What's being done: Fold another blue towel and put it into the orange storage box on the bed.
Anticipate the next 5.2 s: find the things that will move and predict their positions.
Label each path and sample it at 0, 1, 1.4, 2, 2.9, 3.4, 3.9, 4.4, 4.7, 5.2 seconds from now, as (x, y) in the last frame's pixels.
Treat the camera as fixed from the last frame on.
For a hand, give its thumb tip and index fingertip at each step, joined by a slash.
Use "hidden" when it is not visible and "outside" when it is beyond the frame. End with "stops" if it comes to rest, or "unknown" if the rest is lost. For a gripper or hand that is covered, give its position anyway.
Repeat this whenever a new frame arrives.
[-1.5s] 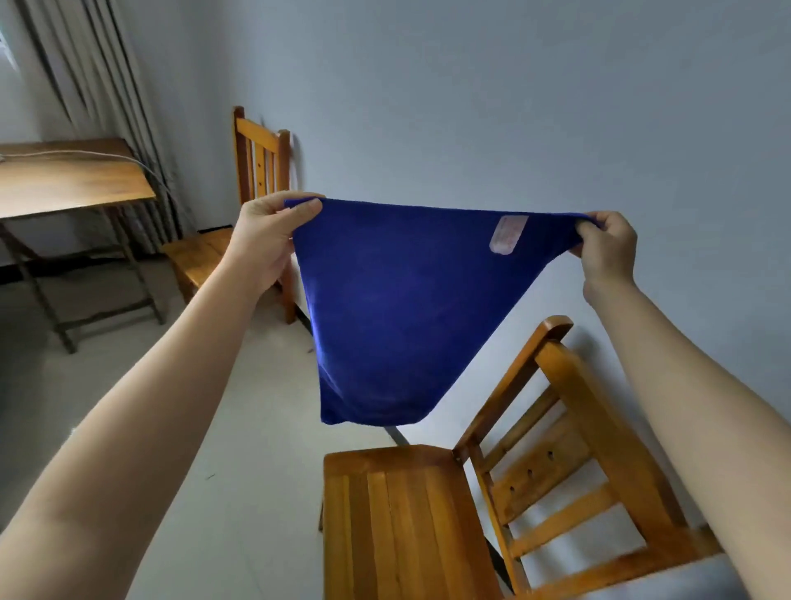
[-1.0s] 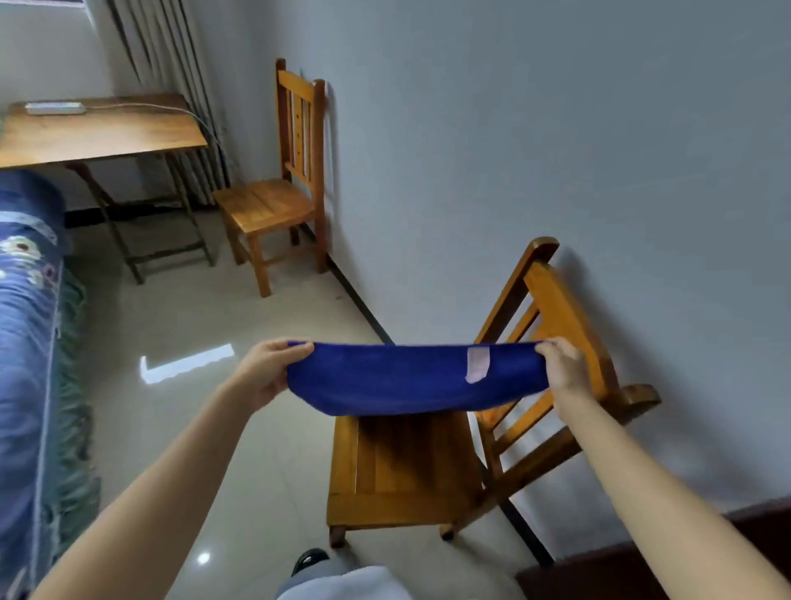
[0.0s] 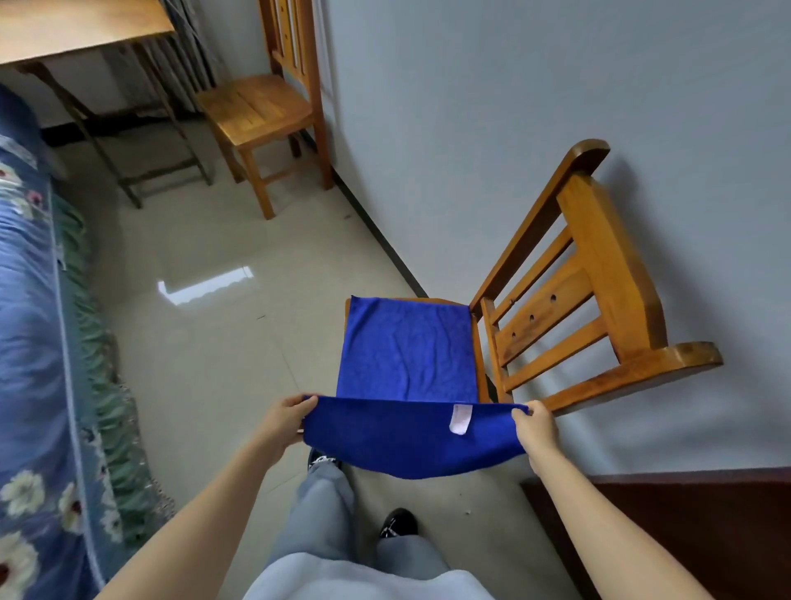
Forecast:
blue towel with white tag: (410, 402) (401, 348) (405, 349) (406, 358) (405, 363) (402, 370) (402, 334) (395, 266) (395, 347) (397, 365)
left hand: (315, 399)/(327, 402) (345, 291)/(349, 289) (347, 292)/(348, 290) (354, 294)/(351, 293) (336, 416)/(336, 415) (319, 414)/(313, 409) (317, 345)/(311, 340) (306, 271)/(301, 247) (310, 378)/(315, 365) (317, 378)/(320, 373)
right hand: (517, 411)/(513, 409) (483, 316)/(486, 321) (468, 304)/(470, 310) (462, 306)/(473, 305) (470, 411)/(473, 421) (471, 436)/(472, 444) (476, 348)/(489, 345) (499, 287)/(512, 280) (481, 388)/(480, 379) (473, 393)/(476, 388)

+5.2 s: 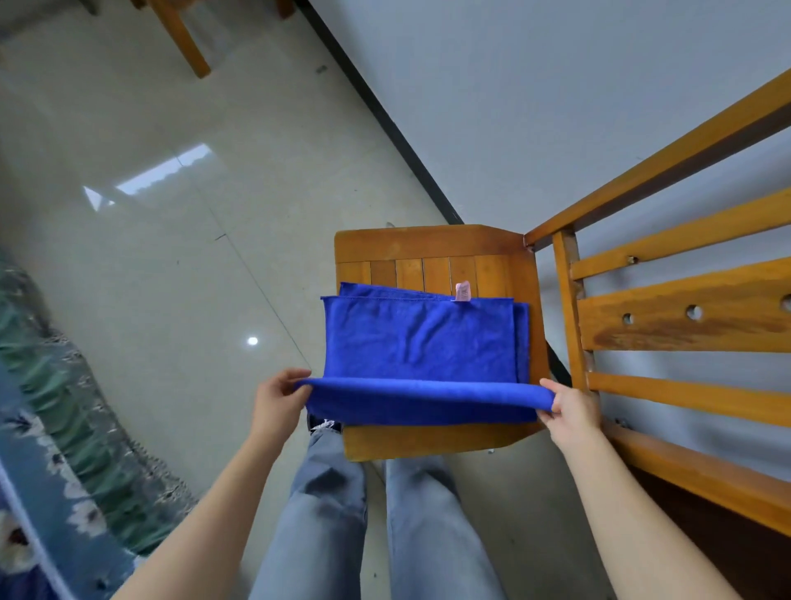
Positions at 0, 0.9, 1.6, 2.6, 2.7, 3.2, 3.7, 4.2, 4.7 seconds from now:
blue towel with white tag: (426, 355) (428, 330) (433, 334) (396, 327) (396, 328) (397, 336) (394, 336) (413, 330) (561, 190)
left hand: (304, 390)/(308, 375) (363, 338)/(349, 306) (324, 375)/(326, 374) (357, 337)/(370, 350) (351, 332)/(370, 350) (376, 390)/(388, 365) (369, 380)/(380, 358) (377, 392)/(394, 361) (479, 237)/(510, 177)
right hand: (544, 396)/(544, 383) (498, 343)/(511, 319) (523, 371)/(530, 376) (391, 347)/(398, 346) (378, 358)/(382, 354) (434, 416)/(421, 383) (433, 405)/(418, 375) (458, 385)/(449, 366) (624, 251)/(618, 221)

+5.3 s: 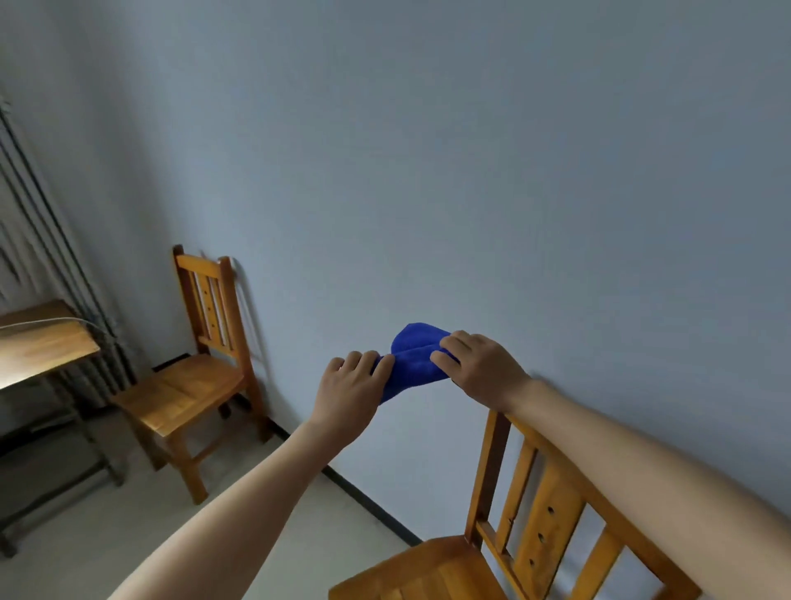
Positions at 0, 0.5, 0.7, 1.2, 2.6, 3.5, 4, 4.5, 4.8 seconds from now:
blue towel with white tag: (414, 360) (346, 407) (246, 546) hidden outside outside outside outside outside
left hand: (363, 400)/(381, 364) (311, 473)/(313, 422) outside/(195, 584) unknown
right hand: (453, 360)/(443, 352) (379, 392)/(380, 387) (291, 503)/(284, 502) unknown

